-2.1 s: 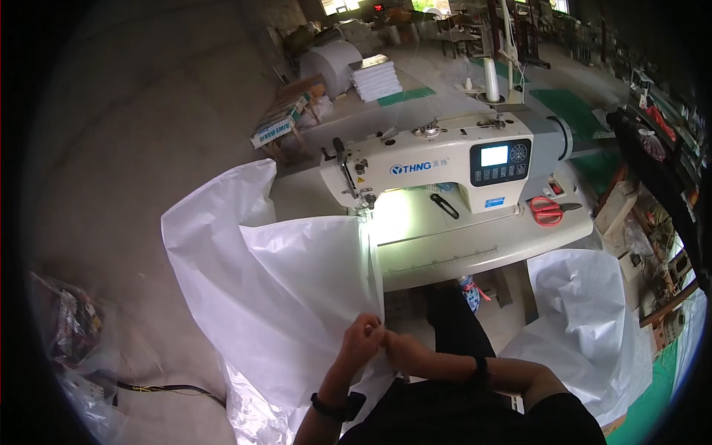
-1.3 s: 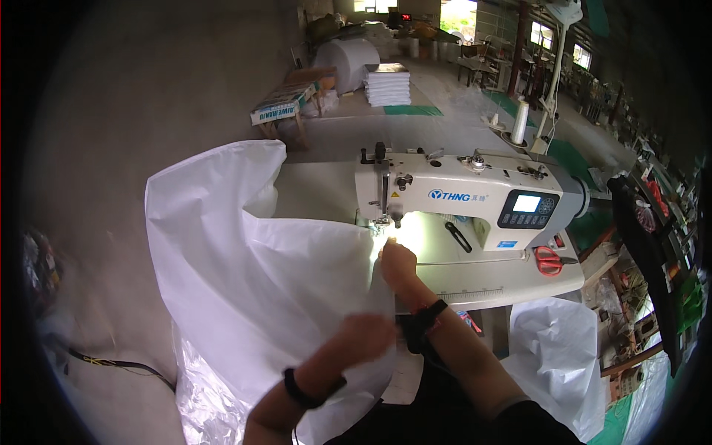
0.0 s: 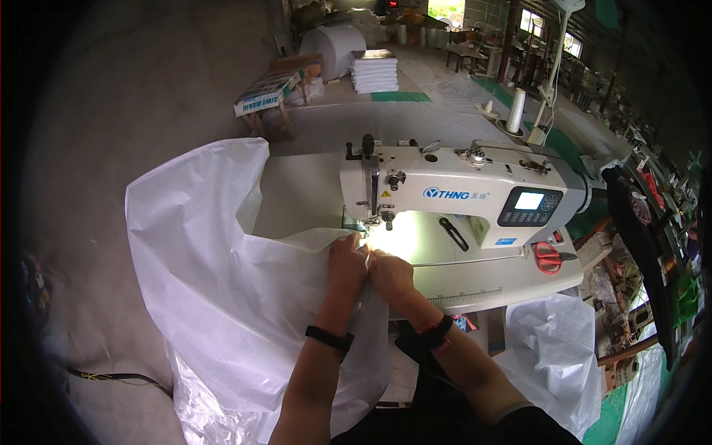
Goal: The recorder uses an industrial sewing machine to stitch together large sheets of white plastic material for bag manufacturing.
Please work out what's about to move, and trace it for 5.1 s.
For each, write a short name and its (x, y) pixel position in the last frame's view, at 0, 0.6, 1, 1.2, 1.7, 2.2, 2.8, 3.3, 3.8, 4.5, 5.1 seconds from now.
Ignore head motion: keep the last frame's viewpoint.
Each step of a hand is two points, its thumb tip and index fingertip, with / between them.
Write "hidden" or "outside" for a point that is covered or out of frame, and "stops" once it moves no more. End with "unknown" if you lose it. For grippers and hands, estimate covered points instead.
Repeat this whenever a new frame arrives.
large white plastic sheet with clear liner: (250, 289) (246, 291) (254, 300) (254, 303) (256, 320) (266, 335) (269, 327) (269, 325) (266, 329) (262, 339) (258, 331)
left hand: (364, 252)/(363, 241) (359, 257)/(356, 248) (354, 388)/(344, 379) (352, 403)/(347, 395) (375, 398)/(375, 396) (369, 403)/(354, 388) (359, 390)/(357, 380) (366, 382)/(357, 380) (334, 388)/(331, 378) (330, 412)/(331, 408) (366, 385)/(359, 376)
right hand: (374, 261)/(376, 260) (371, 262)/(372, 260) (359, 342)/(351, 339) (317, 364)/(311, 365) (376, 322)/(376, 322) (383, 356)/(372, 355) (373, 384)/(361, 377) (374, 386)/(364, 386) (376, 391)/(369, 387) (337, 411)/(341, 416) (369, 396)/(376, 397)

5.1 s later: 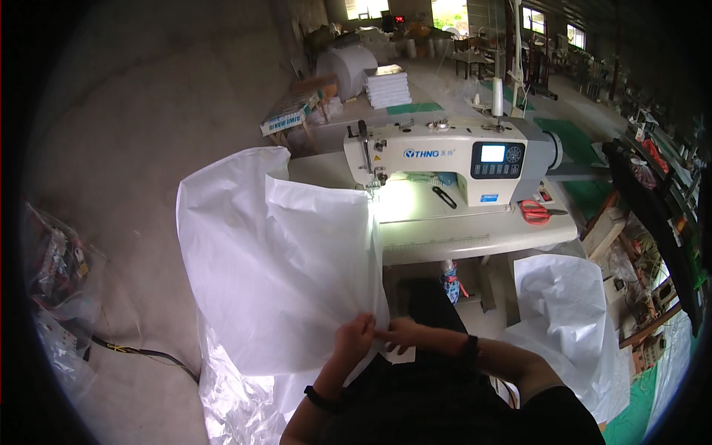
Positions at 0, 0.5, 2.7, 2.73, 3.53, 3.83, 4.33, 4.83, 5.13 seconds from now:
large white plastic sheet with clear liner: (285, 273) (278, 267) (278, 238) (277, 239) (275, 208) (272, 225) (274, 252) (280, 276) (275, 273)
left hand: (373, 322)/(368, 317) (372, 329)/(366, 328) (294, 264)/(284, 252) (293, 261)/(283, 249) (263, 226)/(257, 218) (265, 251)/(256, 239) (254, 289)/(248, 276) (229, 349)/(212, 344) (251, 309)/(249, 305)
right hand: (376, 337)/(384, 343) (387, 326)/(393, 328) (374, 281)/(374, 278) (371, 290)/(370, 287) (339, 251)/(343, 244) (328, 257)/(331, 252) (360, 306)/(347, 307) (383, 330)/(384, 337) (356, 334)/(365, 344)

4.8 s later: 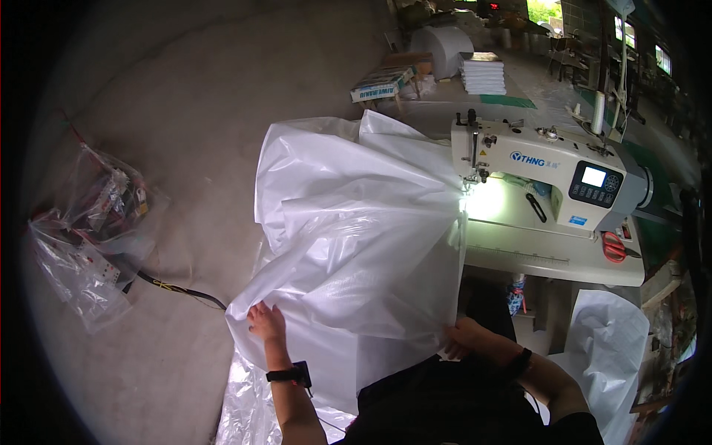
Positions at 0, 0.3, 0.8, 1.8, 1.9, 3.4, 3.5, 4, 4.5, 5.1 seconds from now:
large white plastic sheet with clear liner: (356, 250) (352, 248) (350, 236) (359, 240) (359, 240) (379, 238) (379, 241) (371, 254) (362, 244) (364, 241)
left hand: (283, 310)/(266, 302) (319, 279)/(318, 274) (325, 230)/(332, 236) (178, 330)/(172, 315) (179, 336)/(172, 322) (380, 246)/(374, 233) (400, 270)/(397, 267) (460, 346)/(449, 333) (327, 212)/(321, 215) (315, 178)/(308, 171)
right hand: (443, 329)/(442, 335) (420, 329)/(425, 340) (397, 283)/(391, 287) (391, 323)/(382, 331) (394, 311)/(382, 317) (440, 343)/(433, 343) (447, 327)/(439, 331) (453, 320)/(442, 328) (447, 340)/(437, 345) (443, 342)/(433, 346)

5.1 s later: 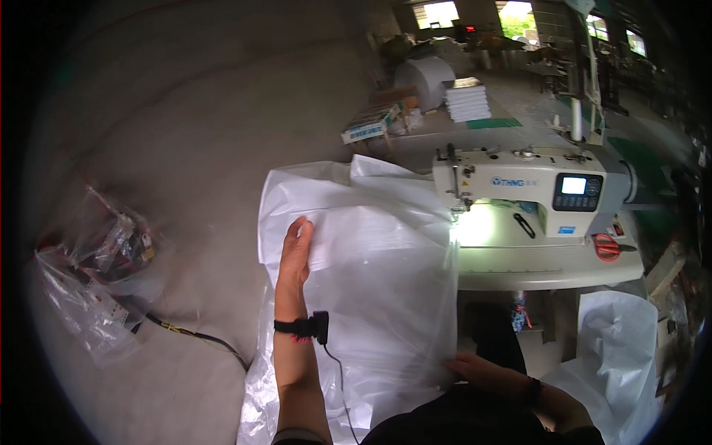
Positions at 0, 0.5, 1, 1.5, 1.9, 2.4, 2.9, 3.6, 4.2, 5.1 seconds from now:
large white plastic sheet with clear liner: (362, 278) (373, 281) (368, 291) (369, 289) (358, 283) (361, 274) (359, 271) (364, 256) (362, 253) (357, 252)
left hand: (312, 224)/(305, 217) (415, 397)/(423, 383) (425, 357)/(422, 351) (436, 360)/(429, 356) (414, 362)/(414, 363) (434, 386)/(428, 387) (431, 375)/(426, 375) (449, 325)/(444, 323) (398, 292)/(391, 274) (389, 241)/(385, 225)
right hand: (446, 365)/(437, 369) (438, 363)/(430, 369) (444, 363)/(439, 369) (431, 386)/(435, 382) (423, 310)/(422, 309) (456, 298)/(462, 294) (452, 278)/(461, 260) (453, 287)/(462, 264) (453, 289)/(463, 266) (451, 247)/(456, 241)

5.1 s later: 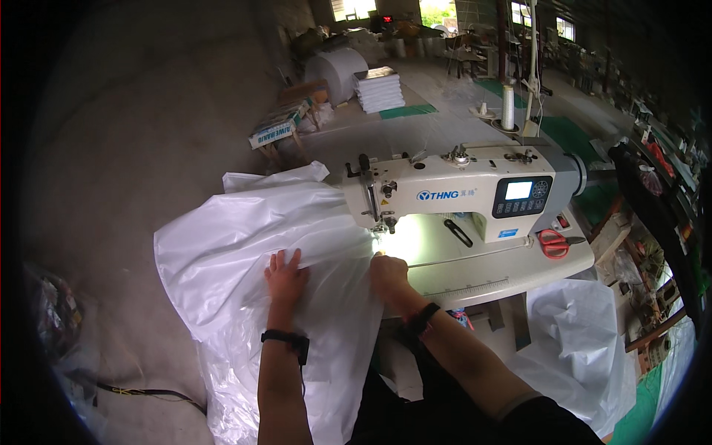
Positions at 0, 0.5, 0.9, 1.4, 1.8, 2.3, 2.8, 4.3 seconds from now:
large white plastic sheet with clear liner: (273, 289) (275, 298) (275, 296) (270, 289) (247, 252) (267, 269) (268, 297) (288, 306)
left hand: (305, 270)/(298, 252) (302, 320)/(286, 301) (292, 305)/(282, 292) (264, 311)/(246, 298) (265, 237)/(281, 210) (222, 289)/(226, 280) (296, 318)/(279, 294) (351, 343)/(352, 339)
right hand: (377, 267)/(381, 258) (386, 273)/(388, 271) (387, 272)/(389, 269) (337, 349)/(330, 347) (308, 257)/(310, 251) (328, 367)/(312, 375) (348, 370)/(345, 370) (403, 335)/(405, 322)

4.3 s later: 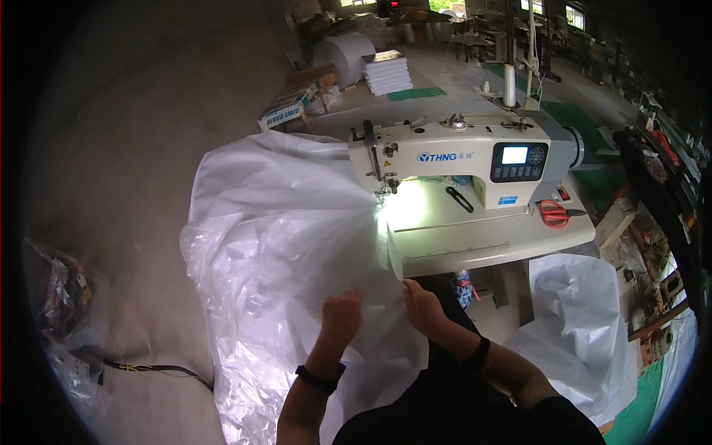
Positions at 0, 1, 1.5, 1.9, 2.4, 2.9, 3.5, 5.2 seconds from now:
large white plastic sheet with clear liner: (295, 267) (296, 264) (294, 244) (293, 242) (289, 250) (293, 267) (300, 272) (314, 288)
left hand: (355, 303)/(356, 300) (302, 278)/(289, 261) (299, 247)/(292, 236) (300, 241)/(292, 229) (385, 365)/(371, 355) (368, 316)/(366, 308) (425, 348)/(422, 345) (331, 364)/(329, 348)
right hand: (406, 297)/(408, 284) (389, 309)/(393, 283) (388, 276)/(393, 249) (385, 255)/(389, 231) (383, 239)/(386, 222) (417, 324)/(421, 320) (421, 344)/(421, 336) (436, 334)/(431, 333)

